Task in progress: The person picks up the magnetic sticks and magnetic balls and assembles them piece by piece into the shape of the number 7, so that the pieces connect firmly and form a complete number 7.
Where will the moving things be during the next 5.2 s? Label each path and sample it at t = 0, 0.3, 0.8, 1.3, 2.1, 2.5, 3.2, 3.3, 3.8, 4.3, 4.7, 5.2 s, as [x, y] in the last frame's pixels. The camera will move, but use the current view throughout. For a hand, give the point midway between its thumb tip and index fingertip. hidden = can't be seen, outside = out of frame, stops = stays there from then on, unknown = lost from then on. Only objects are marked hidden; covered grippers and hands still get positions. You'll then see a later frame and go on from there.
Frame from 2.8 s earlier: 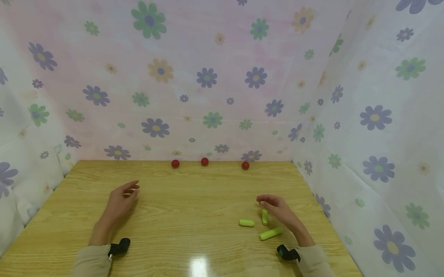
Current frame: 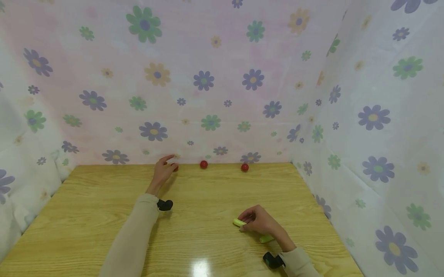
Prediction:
red magnetic ball: [176, 167] [174, 166] [173, 168] [172, 170] [177, 177] [177, 178] [183, 181] [185, 181] [188, 184] [190, 185] [193, 186] [195, 186]
short yellow-green magnetic stick: [240, 223] [240, 223] [239, 218] [237, 210] [236, 205] [226, 200] [217, 195] [216, 195] [214, 192] [212, 189] [209, 188] [208, 186]
left hand: [179, 160] [181, 162] [180, 167] [178, 170] [182, 177] [183, 178] [189, 182] [190, 182] [193, 184] [196, 185] [198, 187] [200, 186]
right hand: [244, 226] [243, 226] [242, 219] [241, 210] [241, 205] [233, 200] [224, 194] [223, 194] [221, 191] [219, 190] [217, 188] [216, 186]

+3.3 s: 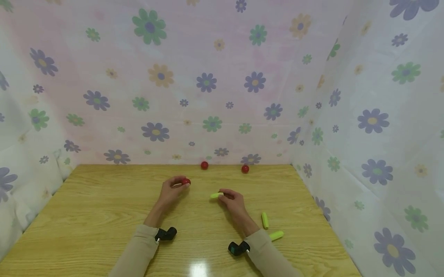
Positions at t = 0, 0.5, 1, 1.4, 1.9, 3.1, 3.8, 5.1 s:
red magnetic ball: [186, 182] [189, 184] [191, 185] [194, 186] stops
short yellow-green magnetic stick: [216, 195] [214, 192] [212, 190] [210, 188] stops
left hand: [191, 182] [194, 184] [197, 186] [199, 187] stops
right hand: [223, 194] [221, 192] [220, 190] [218, 188] [216, 186] [217, 186] [217, 187] [228, 186]

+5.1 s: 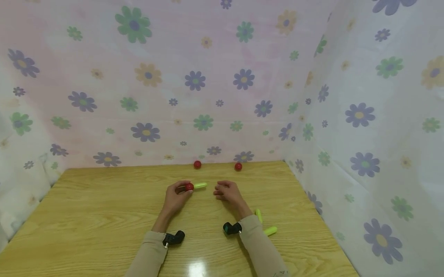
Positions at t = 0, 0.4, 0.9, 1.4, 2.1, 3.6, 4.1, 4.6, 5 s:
red magnetic ball: [238, 166] [238, 166] [238, 166] [237, 167] [234, 167] [235, 167] [235, 169] [234, 171] [231, 173]
right hand: [221, 185] [229, 180] [239, 173] [246, 161] [239, 164] [237, 168] [237, 169] stops

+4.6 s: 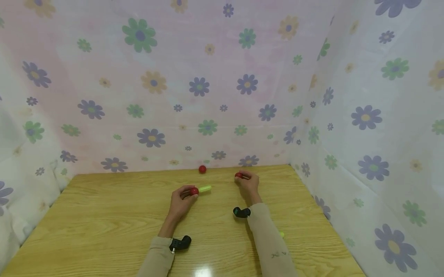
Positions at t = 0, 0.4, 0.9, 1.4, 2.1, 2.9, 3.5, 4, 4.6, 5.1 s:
red magnetic ball: [239, 175] [236, 177] [233, 178] [229, 178] [224, 183] [220, 188] stops
right hand: [241, 176] [239, 175] [238, 176] [234, 175] [229, 181] [225, 185] stops

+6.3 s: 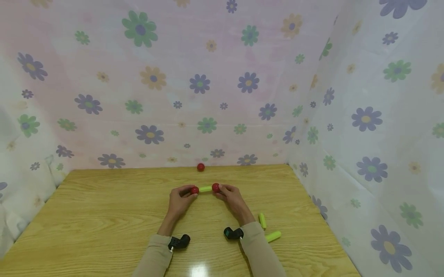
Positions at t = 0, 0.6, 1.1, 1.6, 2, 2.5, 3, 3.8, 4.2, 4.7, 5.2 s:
long yellow-green magnetic stick: [273, 236] [273, 236] [273, 236] [273, 236] [273, 236] [273, 236] [273, 236] [270, 240] [270, 240] [266, 241] [260, 241]
right hand: [222, 186] [224, 190] [226, 194] [226, 200] [226, 208] [233, 220] [263, 215] [273, 233] [272, 238] [268, 241] [261, 240]

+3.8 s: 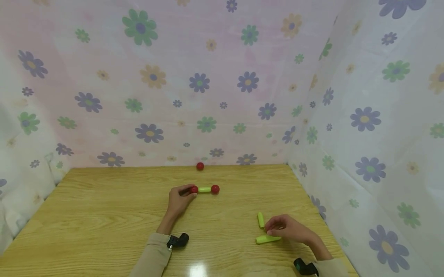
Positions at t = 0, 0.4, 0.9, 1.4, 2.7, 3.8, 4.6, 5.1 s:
long yellow-green magnetic stick: [268, 239] [268, 239] [264, 240] [258, 240] [238, 236] [225, 220] [221, 217] [218, 212]
right hand: [272, 232] [271, 237] [266, 240] [260, 239] [239, 232] [227, 216] [225, 214] [222, 209]

